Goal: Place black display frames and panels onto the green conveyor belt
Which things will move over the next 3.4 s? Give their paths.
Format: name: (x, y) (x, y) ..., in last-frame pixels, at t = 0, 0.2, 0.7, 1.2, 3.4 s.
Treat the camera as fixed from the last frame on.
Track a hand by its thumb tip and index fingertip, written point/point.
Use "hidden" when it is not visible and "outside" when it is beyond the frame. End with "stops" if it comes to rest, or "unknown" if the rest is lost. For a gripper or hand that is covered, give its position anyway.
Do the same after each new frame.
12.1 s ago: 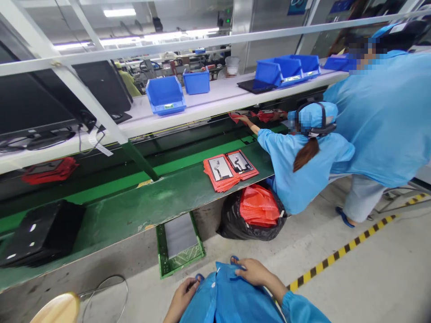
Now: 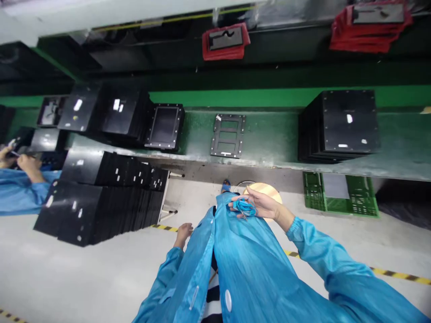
black slotted display frame: (228, 135) (228, 135) (228, 135) (228, 135) (235, 145)
small crumpled blue cloth bundle: (244, 208) (242, 192) hidden hidden hidden
left hand: (195, 222)/(194, 226) (192, 204)/(192, 208) (193, 177)/(193, 181) (201, 156)/(202, 158) (220, 149)/(219, 149)
right hand: (245, 188)/(232, 200) (247, 173)/(233, 188) (233, 182)/(227, 178) (220, 174)/(218, 177) (252, 159)/(249, 160)

